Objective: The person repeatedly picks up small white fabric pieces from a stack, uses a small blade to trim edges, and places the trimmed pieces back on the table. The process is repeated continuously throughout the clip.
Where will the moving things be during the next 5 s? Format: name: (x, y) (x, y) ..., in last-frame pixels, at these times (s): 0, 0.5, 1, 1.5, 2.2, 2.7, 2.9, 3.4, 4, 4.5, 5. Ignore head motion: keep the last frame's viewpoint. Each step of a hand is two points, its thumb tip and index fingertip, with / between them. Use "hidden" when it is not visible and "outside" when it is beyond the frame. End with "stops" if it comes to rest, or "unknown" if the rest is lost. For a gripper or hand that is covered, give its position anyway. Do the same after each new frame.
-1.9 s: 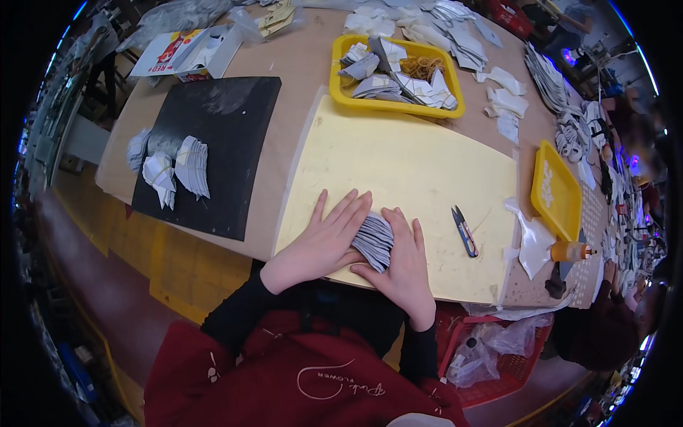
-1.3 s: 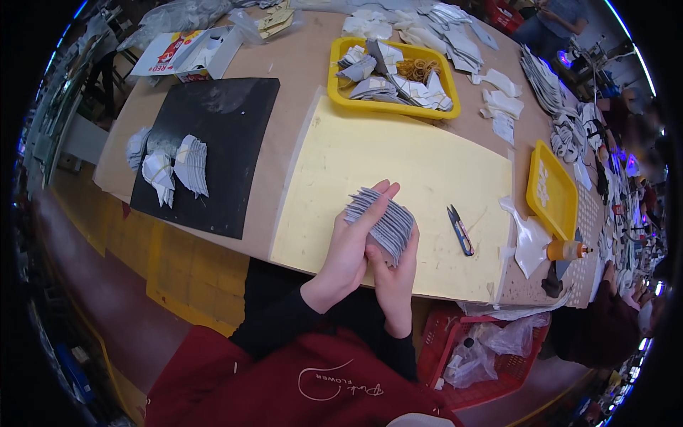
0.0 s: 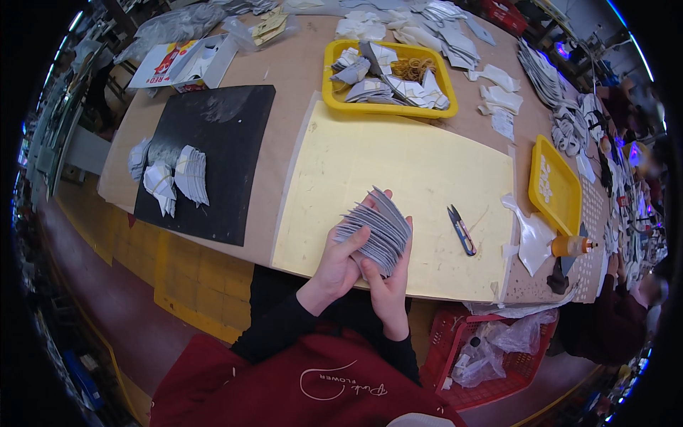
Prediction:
stack of grey fabric pieces: (376, 232) (376, 230) (373, 232) (370, 235) (375, 223) (377, 232) (381, 241) (388, 240) (353, 198) (342, 199) (336, 196)
left hand: (366, 223)/(373, 196) (360, 210)/(374, 198) (356, 218)/(367, 190) (357, 242)/(367, 189) (339, 209)/(363, 189) (367, 240)/(330, 169) (375, 266)/(382, 212) (385, 259)/(390, 214) (357, 215)/(348, 183) (343, 206)/(341, 182) (338, 204)/(334, 180)
right hand: (362, 260)/(404, 218) (367, 251)/(401, 214) (361, 258)/(400, 216) (359, 263)/(399, 219) (367, 249)/(395, 215) (369, 246)/(397, 215) (368, 256)/(400, 214) (401, 223)/(425, 180) (413, 79)/(410, 75) (433, 62)/(431, 62) (421, 89)/(419, 84)

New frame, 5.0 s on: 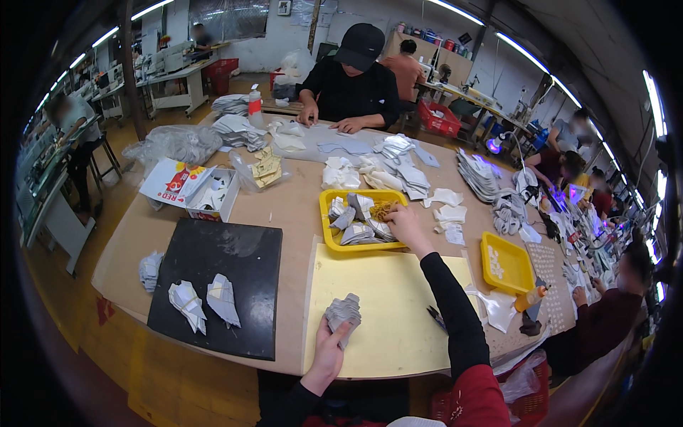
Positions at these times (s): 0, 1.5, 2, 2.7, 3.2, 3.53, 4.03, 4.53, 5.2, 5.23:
stack of grey fabric pieces: (343, 316) (372, 336) (356, 290) (394, 336) (344, 293) (351, 299) (373, 307) (394, 330) (375, 334) (375, 334)
yellow rubber band: hidden (388, 351) (402, 310) (412, 326) (345, 311) (353, 311) (373, 306) (394, 326) hidden hidden
left hand: (347, 321)/(337, 304) (378, 349)/(374, 322) (359, 296)/(354, 281) (390, 353)/(399, 320) (341, 299)/(341, 288) (349, 302)/(348, 290) (376, 323)/(365, 294) (383, 343)/(390, 315) (367, 345)/(370, 317) (366, 345)/(369, 318)
right hand: (390, 222)/(388, 218) (376, 368)/(373, 317) (478, 329)/(462, 328) (410, 307)/(401, 289) (383, 353)/(376, 367) (384, 323)/(382, 300) (370, 329)/(391, 295) (388, 331)/(399, 316) (372, 336)/(381, 318) (372, 337)/(381, 320)

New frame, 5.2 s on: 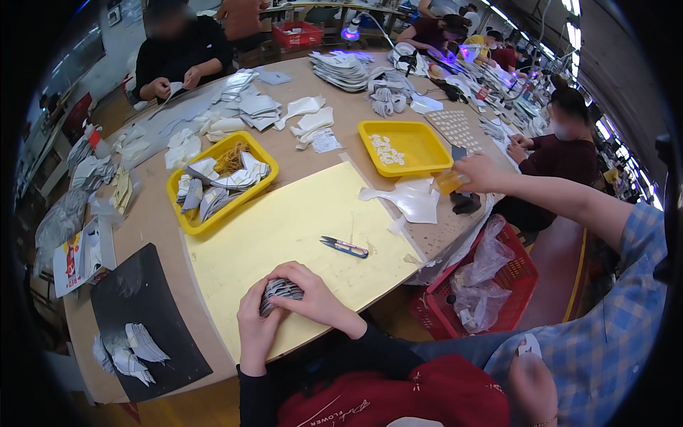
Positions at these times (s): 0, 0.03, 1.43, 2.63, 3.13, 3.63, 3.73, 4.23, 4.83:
stack of grey fabric pieces: (281, 294) (281, 293) (269, 290) (302, 286) (297, 287) (300, 284) (296, 284) (206, 187) (214, 188)
left hand: (284, 306)/(268, 278) (283, 307)/(268, 279) (288, 296)/(273, 274) (308, 299)/(286, 272) (302, 299)/(284, 272) (305, 299)/(284, 273) (301, 297)/(277, 271) (210, 193)/(182, 185) (151, 322)/(122, 318)
right hand: (276, 299)/(275, 276) (276, 300)/(275, 277) (281, 283)/(282, 285) (308, 274)/(300, 273) (302, 290)/(303, 285) (315, 272)/(311, 269) (328, 264)/(324, 258) (330, 256)/(326, 250) (334, 259)/(327, 255)

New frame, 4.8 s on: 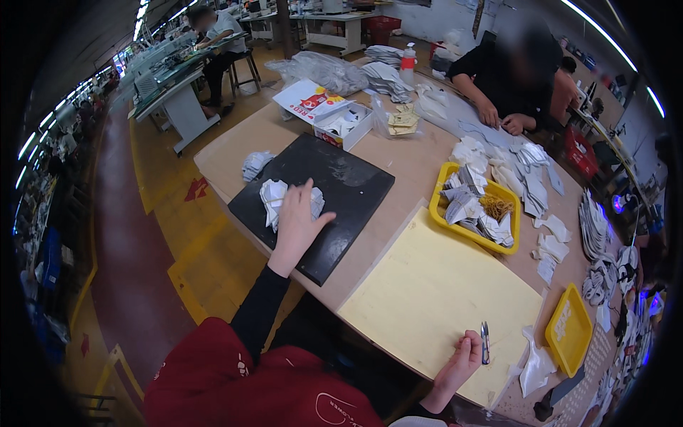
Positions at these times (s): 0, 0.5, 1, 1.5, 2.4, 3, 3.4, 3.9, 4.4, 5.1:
stack of grey fabric pieces: (313, 202) (410, 309) (416, 320) (408, 333) (373, 260) (373, 295) (402, 302) (413, 306) (411, 302) (417, 298)
yellow rubber band: hidden (410, 305) (420, 323) (415, 330) (405, 342) (435, 331) (461, 338) (490, 344) stops
left hand: (327, 209)/(313, 180) (409, 324)/(420, 284) (409, 337)/(429, 307) (399, 342)/(428, 316) (370, 245)/(382, 244) (374, 273)/(400, 286) (411, 306)/(417, 284) (407, 327)/(421, 275) (408, 316)/(415, 275) (412, 309)/(417, 274)
right hand: (466, 339)/(467, 333) (419, 332)/(425, 327) (419, 330)/(424, 331) (418, 335)/(417, 338) (403, 326)/(408, 329) (432, 323)/(439, 325) (479, 343)/(488, 338) (415, 322)/(432, 308) (431, 329)/(436, 320) (435, 339)/(442, 336)

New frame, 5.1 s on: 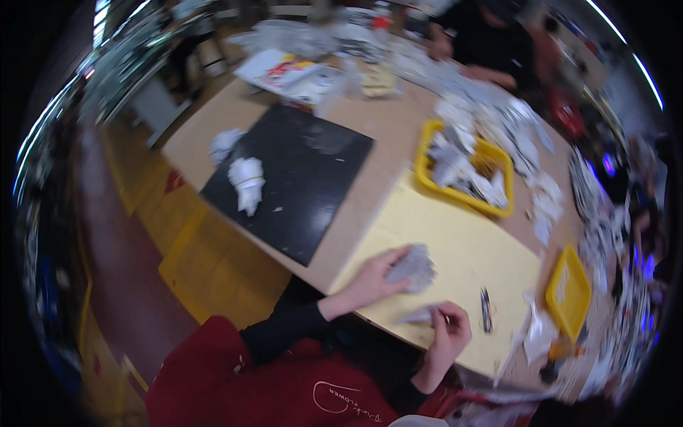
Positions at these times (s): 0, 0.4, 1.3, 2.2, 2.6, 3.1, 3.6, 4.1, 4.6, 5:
stack of grey fabric pieces: (411, 269) (425, 278) (414, 218) stops
stack of white-grey fabric pieces: (246, 183) (246, 183) (246, 183) (426, 290) (414, 299) (363, 247) (421, 287) stops
yellow rubber band: (246, 181) (246, 181) (246, 181) (428, 294) (417, 309) (463, 316) (500, 319) stops
left hand: (407, 282)/(408, 244) (419, 297)/(425, 254) (420, 232)/(397, 181) (411, 280)/(416, 252) (404, 285)/(414, 275) (355, 237)/(365, 223) (414, 307)/(426, 267) (412, 312)/(423, 262) (410, 307)/(422, 263) (411, 308)/(418, 257)
right hand: (434, 312)/(441, 308) (441, 292)/(454, 281) (430, 287)/(445, 266) (419, 307)/(429, 298) (411, 312)/(418, 311) (407, 327)/(409, 327) (446, 319)/(459, 306) (438, 322)/(444, 316) (491, 331)/(507, 320) (446, 316)/(449, 307)

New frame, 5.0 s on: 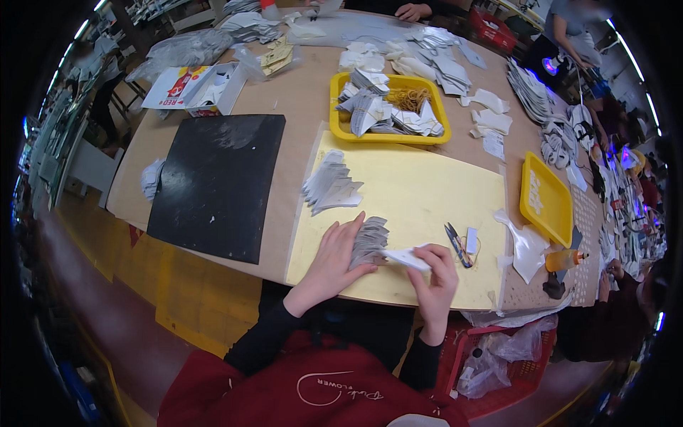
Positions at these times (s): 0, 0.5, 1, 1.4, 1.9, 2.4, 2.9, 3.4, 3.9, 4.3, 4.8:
stack of white-grey fabric pieces: (368, 242) (367, 248) (366, 259) (360, 239) (353, 192) (369, 194) stops
blue thread snips: (458, 246) (458, 246) (458, 246) (458, 246) (458, 246) (450, 240) (453, 245) (475, 241) (480, 245) (486, 249) hidden
single white fabric piece: hidden hidden hidden hidden hidden hidden hidden hidden (375, 210) (384, 229) (377, 260)
left hand: (376, 268)/(362, 214) (370, 265)/(359, 214) (368, 281)/(367, 238) (371, 255)/(361, 213) (370, 214)/(328, 159) (361, 214)/(330, 174) (368, 215)/(362, 198) (359, 214)/(354, 206) (366, 223)/(360, 211) (370, 237)/(363, 234) (370, 283)/(376, 260)
right hand: (413, 265)/(413, 255) (385, 269)/(395, 242) (382, 274)/(411, 235) (402, 264)/(422, 227) (417, 258)/(425, 241) (439, 244)/(449, 232) (458, 242)/(459, 236) (471, 244)/(474, 231) (475, 242)/(481, 230) (481, 243)/(488, 231) (386, 284)/(384, 272)

